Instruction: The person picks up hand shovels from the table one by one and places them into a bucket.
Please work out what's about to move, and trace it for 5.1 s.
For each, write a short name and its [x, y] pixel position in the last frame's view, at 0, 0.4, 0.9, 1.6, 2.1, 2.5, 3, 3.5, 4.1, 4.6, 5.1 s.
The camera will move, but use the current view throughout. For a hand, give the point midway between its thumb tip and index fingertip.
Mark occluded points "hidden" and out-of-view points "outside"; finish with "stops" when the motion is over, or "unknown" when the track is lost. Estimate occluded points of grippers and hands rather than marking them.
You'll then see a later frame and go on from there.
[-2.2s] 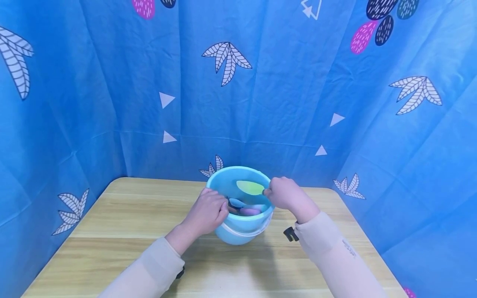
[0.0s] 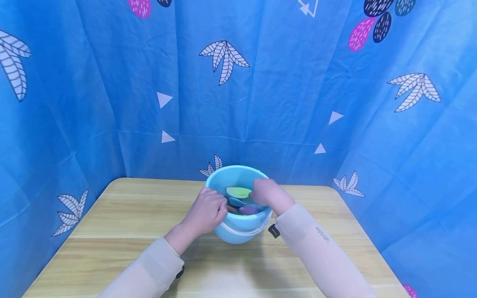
right hand: [250, 196] [249, 197] [248, 199] [244, 205] [246, 202] [247, 202] [245, 204] [245, 205] [247, 203] [248, 197] [246, 196]

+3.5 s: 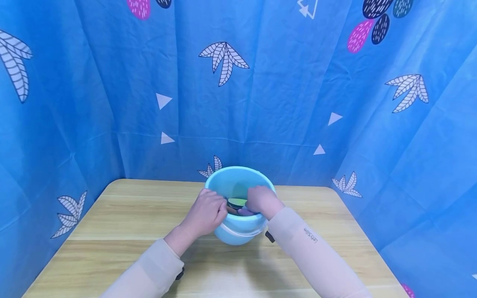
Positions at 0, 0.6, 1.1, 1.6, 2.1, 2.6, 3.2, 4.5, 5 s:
right hand: [245, 207] [246, 205] [247, 198] [245, 197] [250, 203] [252, 206] [252, 207] [253, 212] [252, 212]

